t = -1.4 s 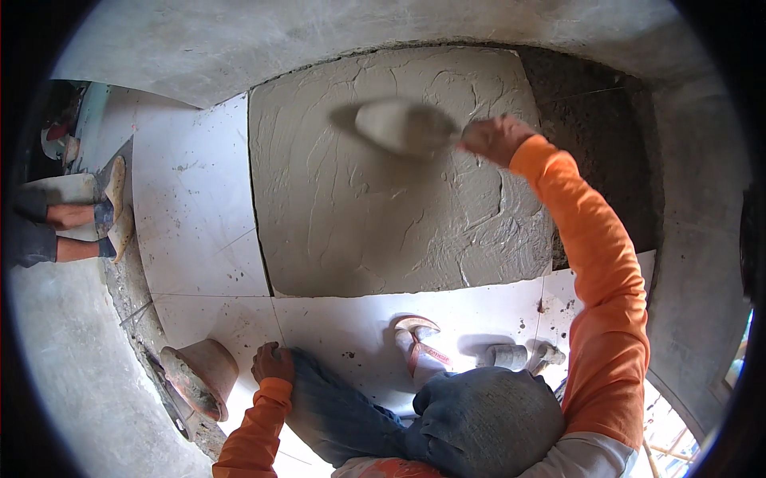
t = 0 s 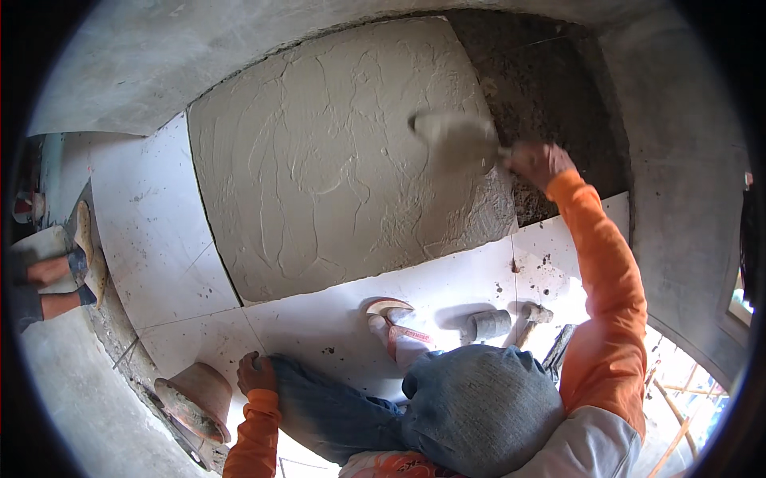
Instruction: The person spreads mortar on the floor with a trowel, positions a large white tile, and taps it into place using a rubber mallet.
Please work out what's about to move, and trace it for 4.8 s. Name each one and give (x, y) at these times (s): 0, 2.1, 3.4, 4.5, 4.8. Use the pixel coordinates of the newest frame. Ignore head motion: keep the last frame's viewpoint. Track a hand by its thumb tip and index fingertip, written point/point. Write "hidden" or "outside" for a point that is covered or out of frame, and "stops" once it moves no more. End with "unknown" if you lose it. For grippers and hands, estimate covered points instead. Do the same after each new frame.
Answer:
mortar trowel with wooden handle: (473, 145) (301, 94) (369, 122) hidden (396, 111)
right hand: (511, 163)/(521, 155) (303, 117)/(321, 114) (367, 147)/(376, 153) (242, 229)/(229, 158) (394, 179)/(414, 157)

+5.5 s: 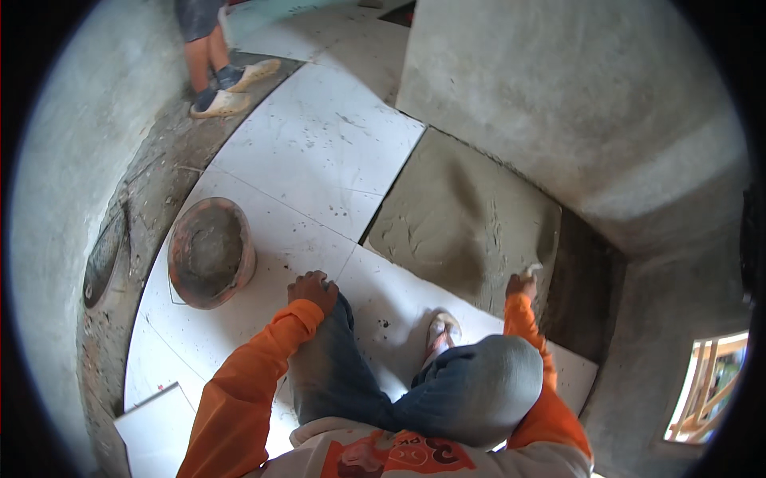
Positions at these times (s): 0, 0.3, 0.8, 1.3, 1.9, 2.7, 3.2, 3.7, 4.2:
mortar trowel with wooden handle: (541, 251) (539, 233) (234, 222) (247, 255) stops
large white marble-pattern tile: (469, 215) (469, 215) (469, 215) (469, 215) (469, 215) (481, 231) (476, 228) (492, 225) (547, 160)
left hand: (334, 279)/(324, 272) (335, 277)/(327, 272) (327, 285)/(319, 278) (337, 284)/(326, 277) (350, 194)/(342, 202) (364, 206)/(351, 214) (355, 208)/(337, 220) (363, 176)/(361, 192) (427, 95)/(415, 89)
right hand: (513, 276)/(524, 275) (516, 262)/(522, 263) (281, 245)/(284, 228) (359, 241)/(348, 217) (562, 296)/(553, 301) (549, 329)/(540, 336) (558, 315)/(543, 331) (589, 310)/(572, 317) (644, 258)/(643, 249)

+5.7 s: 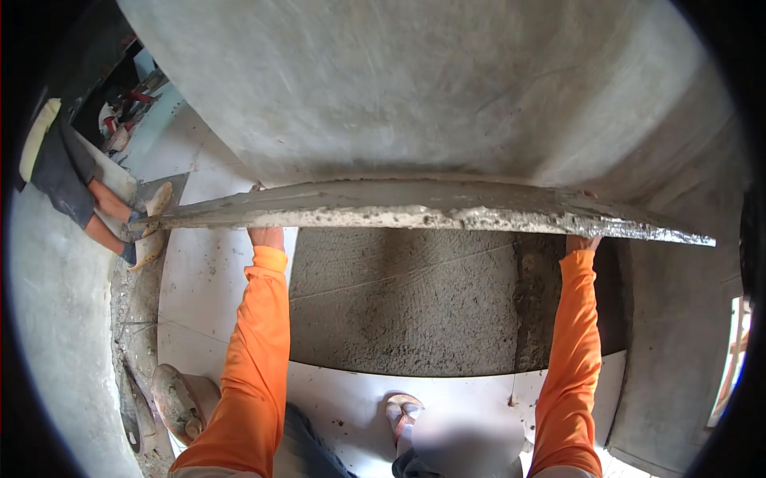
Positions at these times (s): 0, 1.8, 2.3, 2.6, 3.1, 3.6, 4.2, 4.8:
large white marble-pattern tile: (425, 206) (465, 367) (447, 375) (447, 374) (439, 372) (429, 362) (420, 350) (415, 309)
left hand: (272, 201)/(261, 188) (337, 387)/(323, 393) (328, 384)/(319, 394) (326, 382)/(318, 393) (321, 380)/(308, 392) (313, 367)/(303, 377) (300, 352)/(298, 365) (296, 320)/(294, 325)
right hand: (587, 205)/(583, 192) (617, 324)/(637, 341) (594, 331)/(619, 347) (593, 330)/(618, 347) (585, 333)/(610, 349) (564, 328)/(580, 349) (549, 313)/(556, 334) (532, 293)/(552, 309)

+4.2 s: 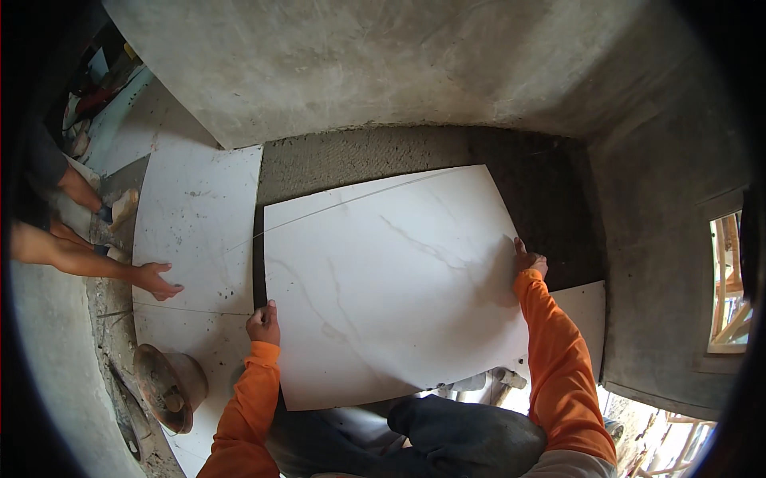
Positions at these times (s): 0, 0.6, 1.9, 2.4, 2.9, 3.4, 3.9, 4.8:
large white marble-pattern tile: (393, 287) (383, 248) (363, 222) (362, 236) (364, 237) (366, 224) (364, 219) (356, 240)
left hand: (272, 301)/(272, 317) (265, 271)/(264, 278) (259, 237)/(256, 235) (261, 236)/(259, 239) (255, 232)/(252, 240) (256, 237)/(244, 231) (259, 242)/(244, 229) (257, 316)/(248, 303)
right hand: (518, 238)/(529, 261) (498, 222)/(521, 239) (500, 197)/(493, 221) (509, 198)/(504, 219) (503, 194)/(498, 212) (502, 191)/(494, 210) (503, 194)/(496, 216) (491, 192)/(490, 214)

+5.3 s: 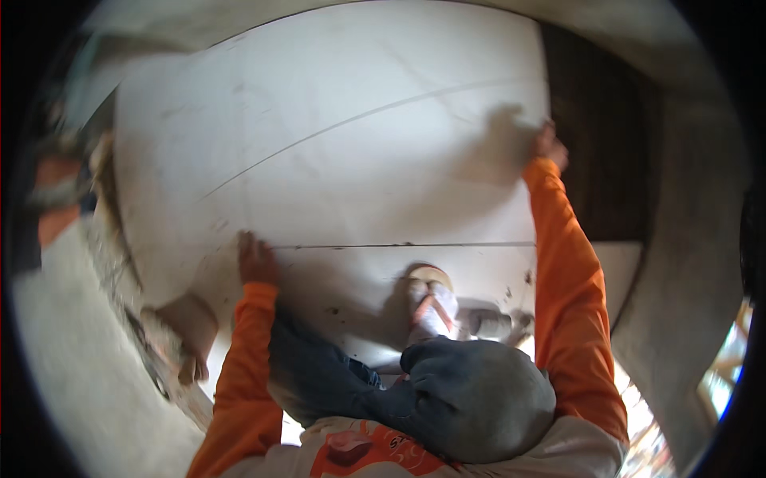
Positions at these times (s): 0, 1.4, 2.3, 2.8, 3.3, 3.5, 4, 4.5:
rubber mallet: (487, 325) (487, 325) (487, 325) (484, 316) (522, 305) (535, 215) (485, 164) (562, 244)
left hand: (265, 245)/(251, 234) (391, 225)/(351, 225) (291, 366)/(274, 350) (315, 376)/(311, 359) (364, 180)/(334, 161) (354, 155)/(313, 148) (465, 141)/(456, 111) (539, 127)/(541, 142)
right hand: (544, 120)/(544, 143) (587, 334)/(615, 333) (538, 416)/(530, 392) (458, 350)/(475, 344) (500, 327)/(511, 322) (519, 241)/(517, 236) (507, 188)/(484, 214) (541, 281)/(530, 293)

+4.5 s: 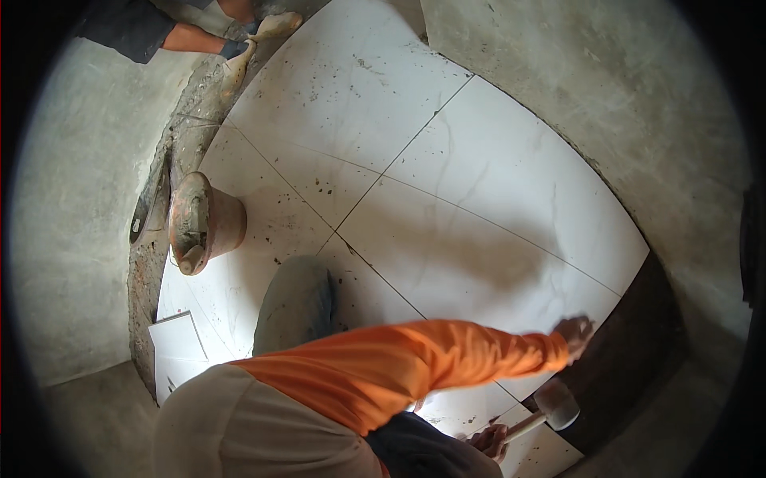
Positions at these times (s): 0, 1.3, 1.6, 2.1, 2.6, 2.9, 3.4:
rubber mallet: (545, 412) (540, 323) (522, 309) (547, 302) (534, 308) (563, 324) (559, 335)
left hand: (595, 324)/(587, 334) (520, 170)/(513, 136) (509, 167)/(500, 135) (507, 178)/(514, 143) (494, 162)/(489, 135) (493, 160)/(480, 132) (465, 158)/(436, 130)
right hand: (509, 427)/(494, 430) (510, 344)/(507, 353) (499, 348)/(499, 355) (510, 322)/(506, 334) (503, 339)/(499, 353) (510, 347)/(514, 361) (519, 350)/(520, 360)

